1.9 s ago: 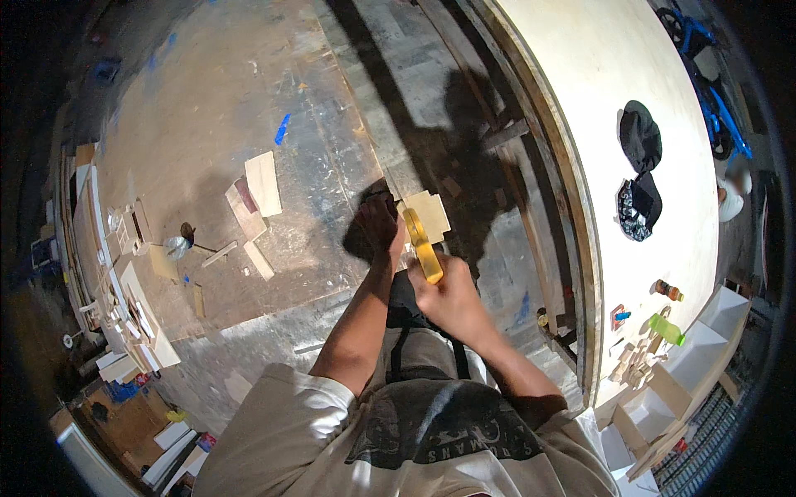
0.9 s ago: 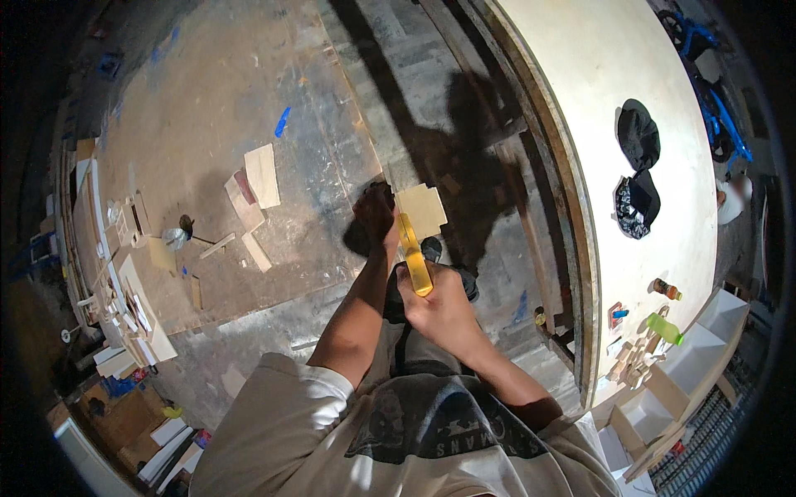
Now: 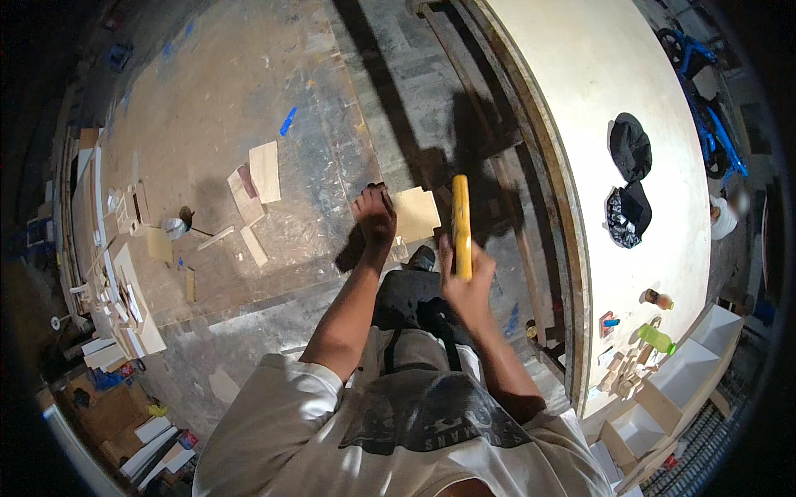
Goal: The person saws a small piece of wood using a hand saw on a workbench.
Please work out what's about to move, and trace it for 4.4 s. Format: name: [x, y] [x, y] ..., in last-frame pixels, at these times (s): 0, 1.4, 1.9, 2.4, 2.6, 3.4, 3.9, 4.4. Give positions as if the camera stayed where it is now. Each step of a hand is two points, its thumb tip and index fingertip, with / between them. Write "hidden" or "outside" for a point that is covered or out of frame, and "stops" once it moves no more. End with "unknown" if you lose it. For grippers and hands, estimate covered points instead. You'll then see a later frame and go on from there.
hand saw with yellow handle: [460, 205] [443, 204] [444, 203] [444, 204] [451, 203] [409, 208] [404, 205] [400, 205]
right hand: [443, 242]/[445, 248] [432, 220]/[434, 223] [431, 218]/[435, 222] [431, 217]/[436, 222] [442, 213]/[445, 223] [410, 245]/[411, 255] [406, 242]/[407, 254] [401, 244]/[402, 251]

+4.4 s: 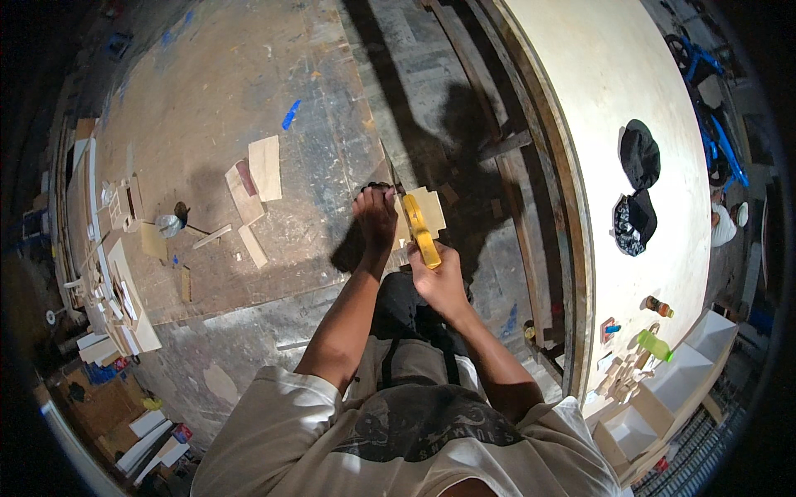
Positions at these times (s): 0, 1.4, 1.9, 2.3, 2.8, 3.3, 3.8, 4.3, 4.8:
hand saw with yellow handle: [412, 209] [404, 210] [413, 236] [404, 215] [423, 219] [414, 224] [408, 213] [406, 219] [409, 242]
left hand: [390, 190]/[385, 193] [391, 200]/[385, 192] [392, 199]/[388, 189] [400, 207]/[399, 197] [385, 198]/[380, 187] [385, 198]/[379, 187] [391, 200]/[388, 189] [397, 202]/[395, 191] [385, 198]/[382, 188]
right hand: [412, 250]/[412, 258] [391, 236]/[395, 243] [407, 285]/[412, 291] [397, 258]/[399, 263] [423, 261]/[426, 275] [412, 268]/[413, 274] [403, 247]/[405, 257] [404, 258]/[407, 271] [410, 297]/[409, 296]

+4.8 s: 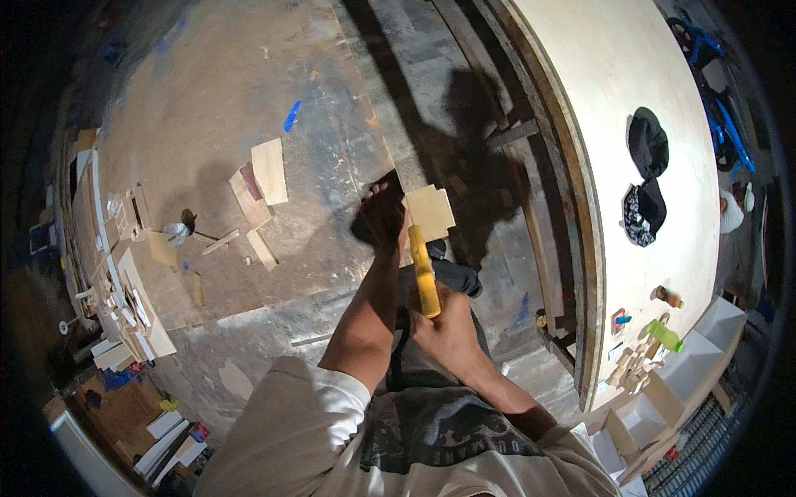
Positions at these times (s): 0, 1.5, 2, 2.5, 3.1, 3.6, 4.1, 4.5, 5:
hand saw with yellow handle: [418, 245] [432, 198] [420, 160] [391, 139] [425, 215] [431, 210] [426, 169] [435, 139] [451, 197]
right hand: [420, 300]/[419, 298] [440, 226]/[440, 241] [407, 170]/[415, 186] [381, 161]/[392, 172] [417, 253]/[423, 260] [422, 240]/[441, 234] [403, 142]/[423, 160] [427, 125]/[438, 145] [449, 235]/[452, 240]

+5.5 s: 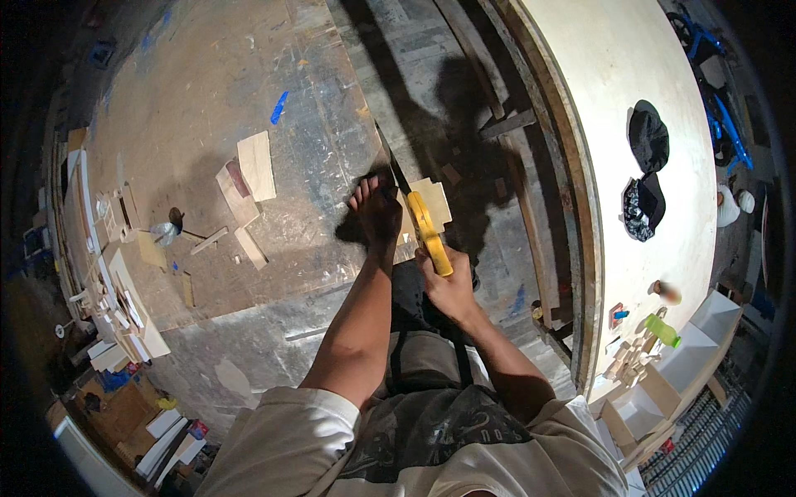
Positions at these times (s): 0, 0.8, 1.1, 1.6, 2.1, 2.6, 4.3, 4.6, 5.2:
hand saw with yellow handle: [417, 206] [409, 209] [412, 208] [412, 218] [419, 245] [423, 261] [411, 194] [406, 194] [423, 253]
left hand: [387, 189]/[379, 180] [403, 192]/[398, 182] [422, 204]/[422, 193] [427, 206]/[429, 196] [385, 188]/[382, 180] [388, 189]/[386, 176] [388, 183]/[382, 183] [388, 182]/[380, 184] [390, 189]/[386, 174]
right hand: [419, 256]/[421, 265] [406, 250]/[408, 254] [410, 249]/[410, 254] [412, 261]/[415, 270] [420, 301]/[419, 304] [424, 321]/[423, 321] [412, 232]/[412, 231] [405, 232]/[405, 234] [421, 319]/[420, 322]

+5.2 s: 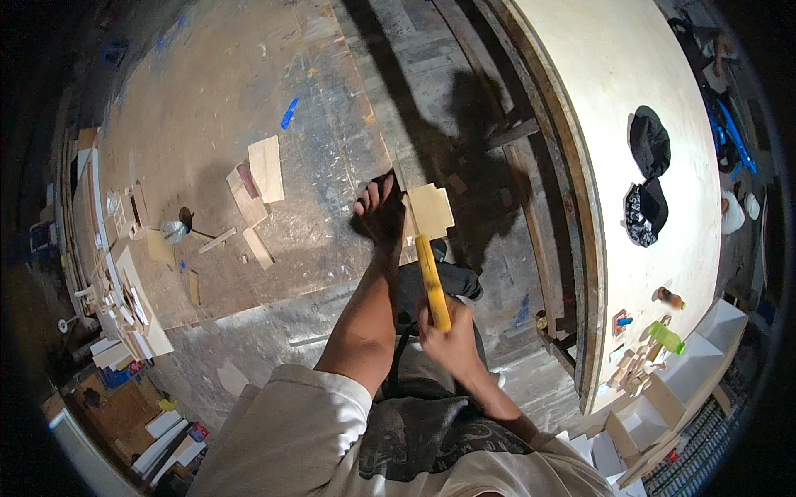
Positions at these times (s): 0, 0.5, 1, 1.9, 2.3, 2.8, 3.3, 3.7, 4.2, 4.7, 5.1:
hand saw with yellow handle: [424, 252] [444, 276] [500, 272] [424, 231] [424, 218] [404, 177] [389, 136] [397, 167] [395, 166] [401, 173] [415, 162]
right hand: [421, 316]/[420, 319] [444, 328]/[446, 336] [482, 330]/[482, 330] [427, 274]/[431, 284] [423, 256]/[427, 263] [380, 141]/[393, 155] [375, 146]/[382, 159] [380, 133]/[384, 142] [369, 135]/[373, 147] [378, 142]/[382, 153] [384, 131]/[396, 143]

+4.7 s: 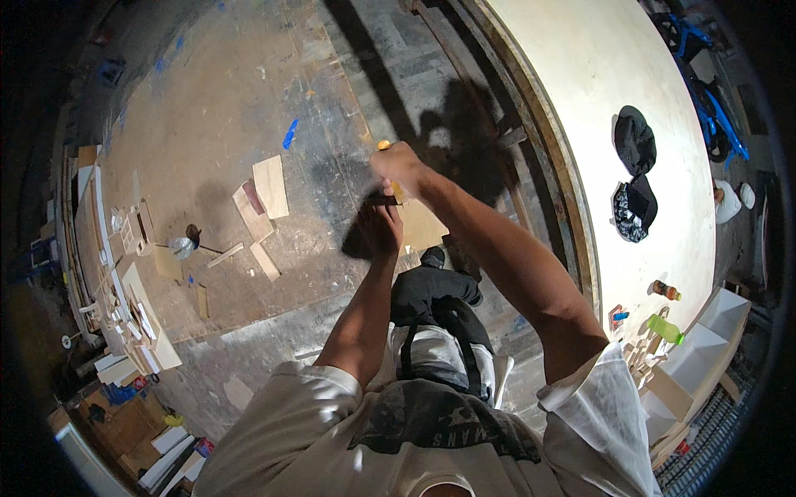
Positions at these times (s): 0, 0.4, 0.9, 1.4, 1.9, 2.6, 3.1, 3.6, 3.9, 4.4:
hand saw with yellow handle: [396, 188] [407, 177] [394, 190] [392, 198] [395, 190] [393, 207] [387, 184] [389, 202] [399, 208] [394, 180]
left hand: [389, 201]/[381, 194] [389, 205]/[383, 206] [389, 202]/[383, 201] [389, 199]/[382, 205] [391, 202]/[387, 210] [391, 204]/[388, 214] [389, 201]/[382, 205] stops
right hand: [373, 160]/[378, 170] [378, 150]/[390, 160] [375, 167]/[376, 174] [371, 175]/[379, 187] [372, 161]/[377, 169] [370, 178]/[378, 195] [360, 157]/[364, 165] [366, 176]/[371, 183] [372, 180]/[378, 195] [366, 152]/[370, 159]

